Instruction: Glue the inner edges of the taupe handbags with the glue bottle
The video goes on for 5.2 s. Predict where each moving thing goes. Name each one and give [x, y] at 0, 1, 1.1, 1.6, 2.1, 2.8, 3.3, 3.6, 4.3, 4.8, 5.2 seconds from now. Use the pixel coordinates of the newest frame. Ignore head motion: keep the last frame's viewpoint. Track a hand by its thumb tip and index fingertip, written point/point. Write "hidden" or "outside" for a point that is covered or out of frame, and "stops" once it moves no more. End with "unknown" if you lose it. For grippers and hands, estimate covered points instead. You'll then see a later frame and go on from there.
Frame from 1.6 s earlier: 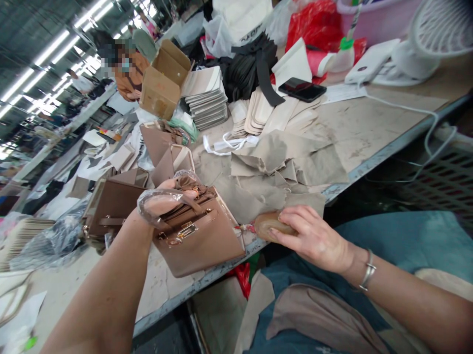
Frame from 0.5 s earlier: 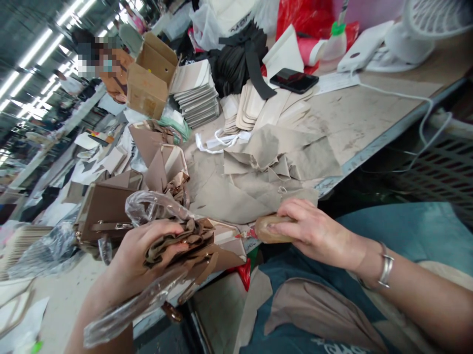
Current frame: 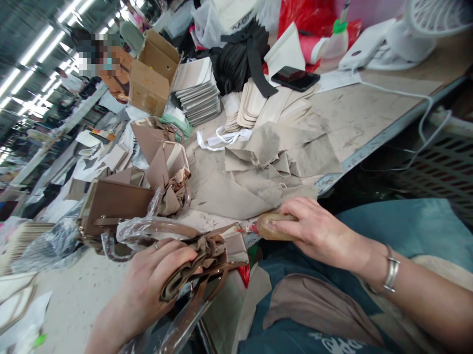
taupe handbag with wrapped handles: [203, 264] [205, 266] [205, 267] [206, 269] [206, 268] [202, 271] [189, 239] [194, 241] [194, 250] stops
amber glue bottle with red nozzle: [274, 226] [277, 227] [278, 234] [278, 237] [278, 241] [281, 240] [289, 222] [277, 214] [267, 214] [267, 214] [268, 220]
left hand: [184, 268]/[194, 258] [188, 273]/[199, 269] [187, 274]/[199, 269] [184, 288]/[198, 280] [184, 291]/[199, 281] [181, 293]/[195, 283] [167, 260]/[180, 253] [178, 268]/[185, 256] [178, 281]/[193, 273] [176, 285]/[194, 274] [180, 285]/[193, 274]
right hand: [293, 228]/[274, 231] [298, 231]/[275, 231] [300, 235]/[276, 237] [297, 236]/[275, 237] [296, 240]/[277, 244] [301, 240]/[279, 242] [303, 226]/[290, 219] [294, 216]/[275, 211] [287, 215]/[265, 214] [279, 218]/[264, 219] [285, 220]/[265, 221]

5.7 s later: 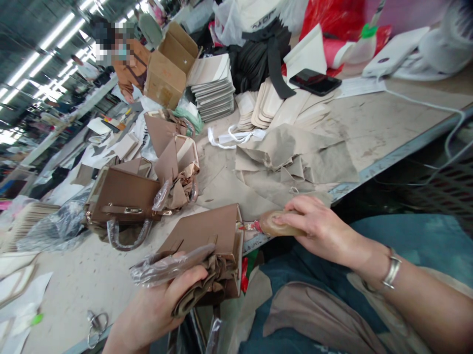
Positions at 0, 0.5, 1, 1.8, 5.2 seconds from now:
amber glue bottle with red nozzle: [279, 223] [280, 228] [280, 229] [280, 217] [387, 110]
right hand: [299, 227]/[276, 224] [303, 232]/[278, 227] [301, 231]/[279, 230] [296, 223]/[281, 219] [385, 110]/[396, 106]

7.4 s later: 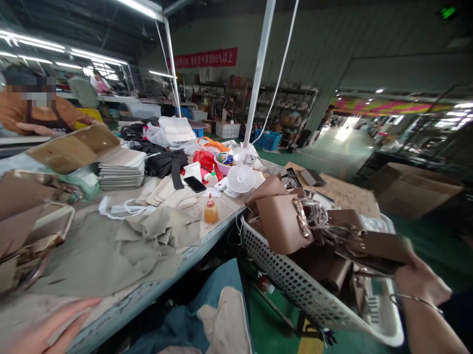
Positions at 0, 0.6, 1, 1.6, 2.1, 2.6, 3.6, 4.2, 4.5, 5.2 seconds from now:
taupe handbag with wrapped handles: [381, 252] [258, 277] [80, 313] [31, 307] [23, 303] [31, 288] [50, 290] [40, 296] [45, 292] [73, 287]

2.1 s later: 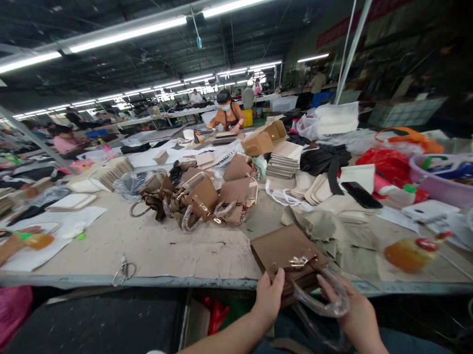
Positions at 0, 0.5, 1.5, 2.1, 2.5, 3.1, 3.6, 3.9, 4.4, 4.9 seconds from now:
taupe handbag with wrapped handles: [290, 258] [300, 253] [287, 256] [298, 262] [302, 264] [296, 263] [298, 255] [301, 258] [301, 260] [286, 248]
left hand: [283, 271]/[284, 265] [283, 255]/[294, 253] [282, 290]/[276, 257] [268, 267]/[280, 241] [276, 286]/[282, 275] [257, 252]/[246, 233] [288, 298]/[290, 283] [253, 279]/[253, 279] [301, 299]/[311, 308] [294, 290]/[298, 285]
right hand: [321, 281]/[317, 279] [292, 288]/[289, 292] [316, 272]/[316, 249] [326, 273]/[334, 251] [319, 284]/[316, 262] [306, 281]/[305, 265] [296, 283]/[291, 269] [305, 284]/[300, 275] unknown

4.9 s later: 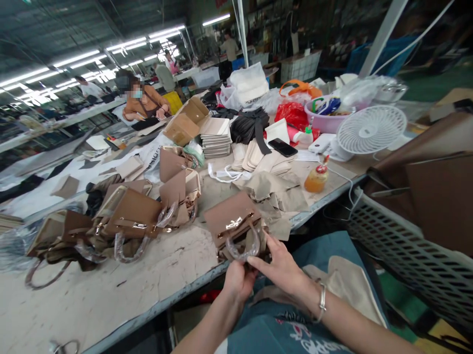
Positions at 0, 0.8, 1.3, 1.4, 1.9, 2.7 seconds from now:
taupe handbag with wrapped handles: [235, 224] [238, 227] [238, 231] [237, 233] [230, 241] [237, 236]
left hand: [252, 255]/[254, 248] [224, 263]/[214, 249] [228, 273]/[228, 277] [230, 277]/[231, 283] [243, 261]/[250, 259] [239, 254]/[243, 254]
right hand: [252, 255]/[258, 229] [265, 252]/[261, 252] [266, 251]/[262, 249] [265, 251]/[261, 248] [257, 262]/[251, 269] [257, 266]/[255, 261]

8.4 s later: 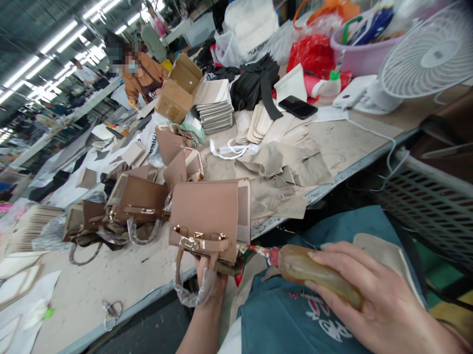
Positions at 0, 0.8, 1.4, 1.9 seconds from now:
amber glue bottle with red nozzle: [312, 272] [306, 264] [307, 273] [307, 272]
taupe handbag with wrapped handles: [212, 219] [219, 221] [221, 224] [221, 225]
right hand: [321, 284]/[311, 260] [325, 271]/[309, 262] [325, 281]/[307, 269] [324, 277]/[306, 268]

